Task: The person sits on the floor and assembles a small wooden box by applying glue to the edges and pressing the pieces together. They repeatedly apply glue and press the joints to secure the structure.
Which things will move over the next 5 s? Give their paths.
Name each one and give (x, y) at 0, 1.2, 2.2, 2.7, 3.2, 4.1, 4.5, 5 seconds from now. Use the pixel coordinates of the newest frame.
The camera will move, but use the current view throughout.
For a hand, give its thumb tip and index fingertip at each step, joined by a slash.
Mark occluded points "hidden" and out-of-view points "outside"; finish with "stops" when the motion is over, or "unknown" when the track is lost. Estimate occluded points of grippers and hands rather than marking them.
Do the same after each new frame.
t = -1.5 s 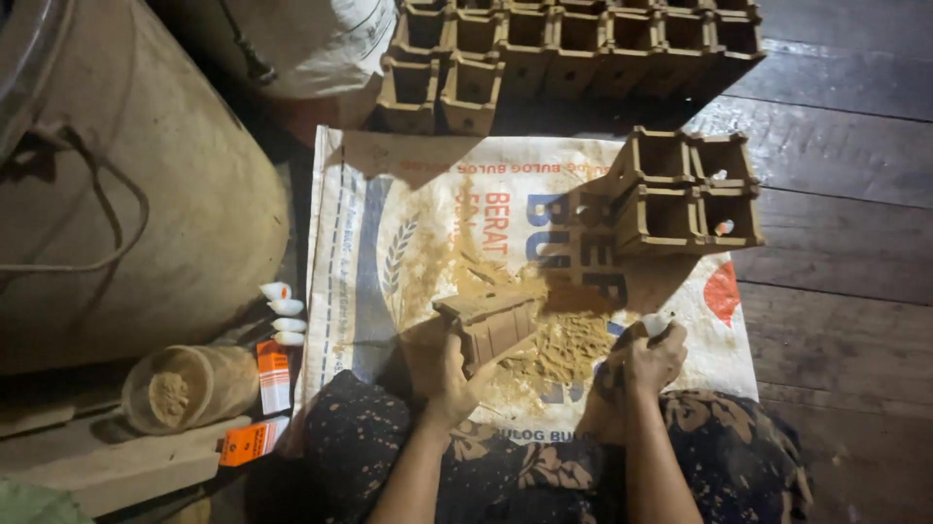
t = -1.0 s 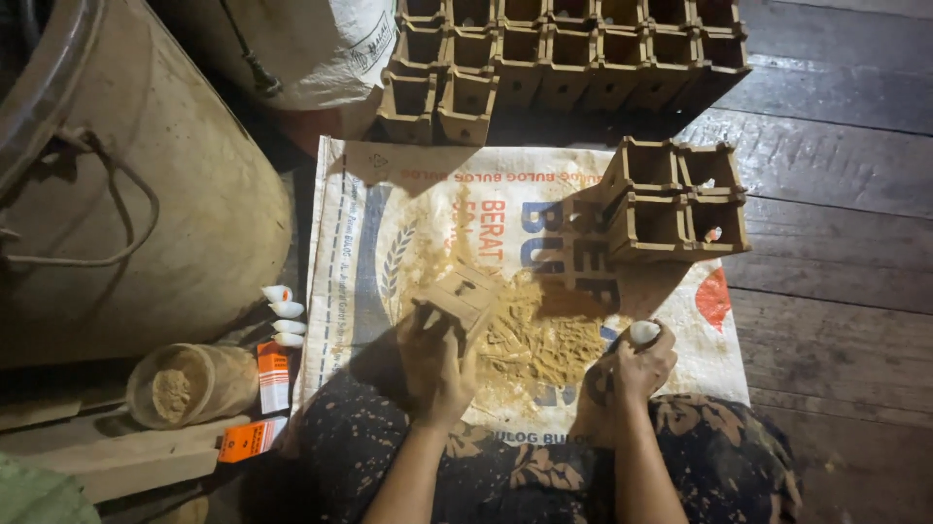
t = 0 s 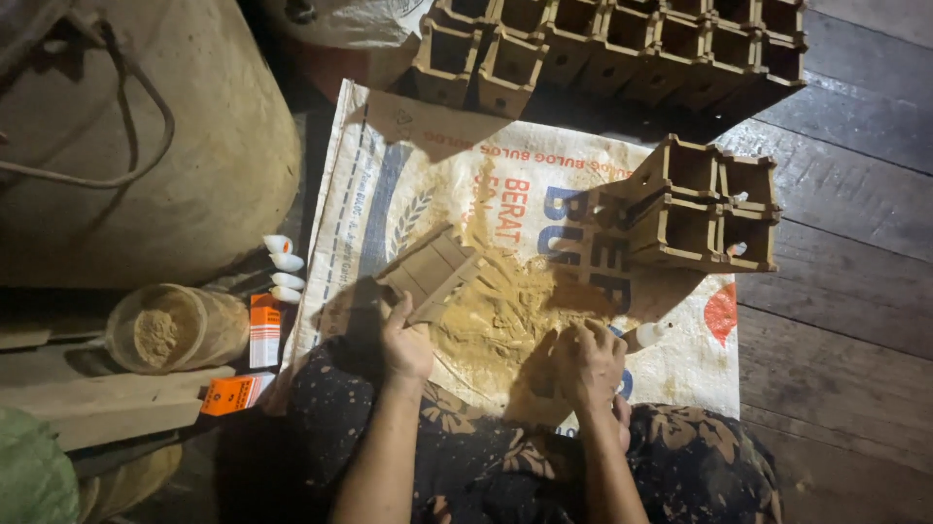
small wooden box: (430, 275) (501, 304) (533, 327) (514, 320) (539, 329) (520, 301) (526, 308) (523, 313)
left hand: (412, 293)/(392, 277) (487, 318)/(466, 293) (513, 362)/(503, 309) (491, 319)/(472, 305) (497, 354)/(495, 321) (492, 319)/(483, 336) (497, 325)/(484, 342) (514, 347)/(495, 328)
right hand: (560, 338)/(568, 325) (541, 354)/(545, 346) (577, 353)/(570, 348) (578, 334)/(582, 328) (594, 327)/(591, 334) (566, 336)/(571, 327) stops

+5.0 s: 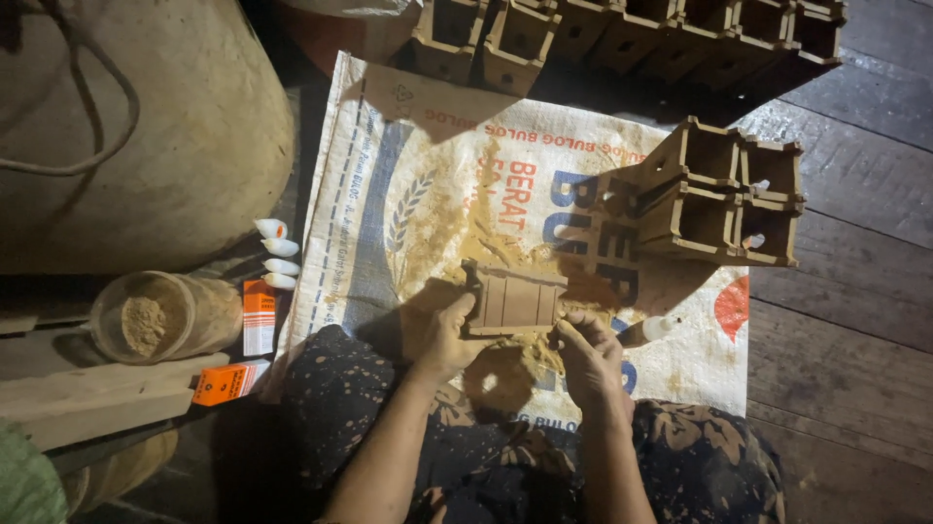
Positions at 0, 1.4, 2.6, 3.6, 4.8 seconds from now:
small wooden box: (515, 301) (507, 300) (499, 290) stops
left hand: (505, 338)/(486, 318) (501, 335)/(487, 313) (473, 309)/(462, 299) (493, 325)/(474, 315) (489, 319)/(475, 315)
right hand: (559, 324)/(568, 318) (527, 331)/(555, 313) (543, 331)/(547, 325) (549, 334)/(552, 337) (510, 338)/(506, 321)

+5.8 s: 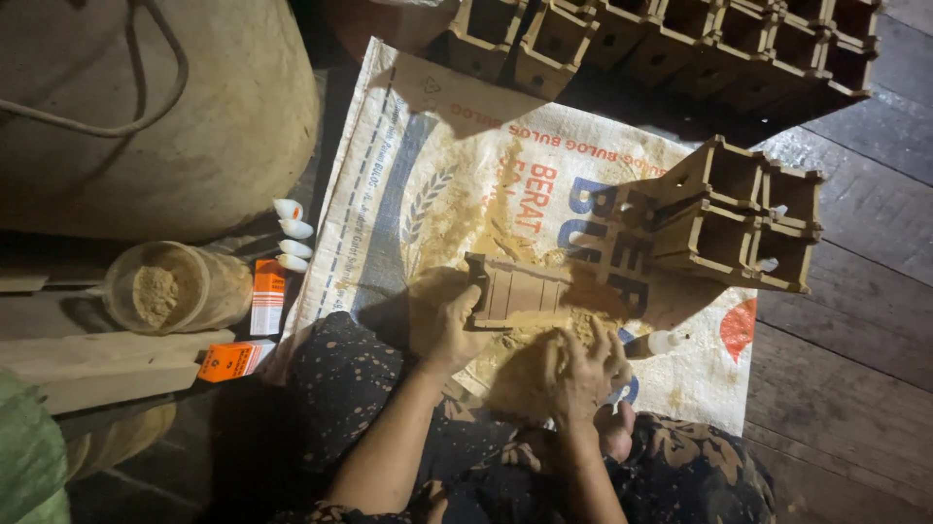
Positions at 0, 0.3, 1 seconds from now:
right hand: (559, 344)/(558, 331) (553, 341)/(559, 349) (509, 336)/(518, 322)

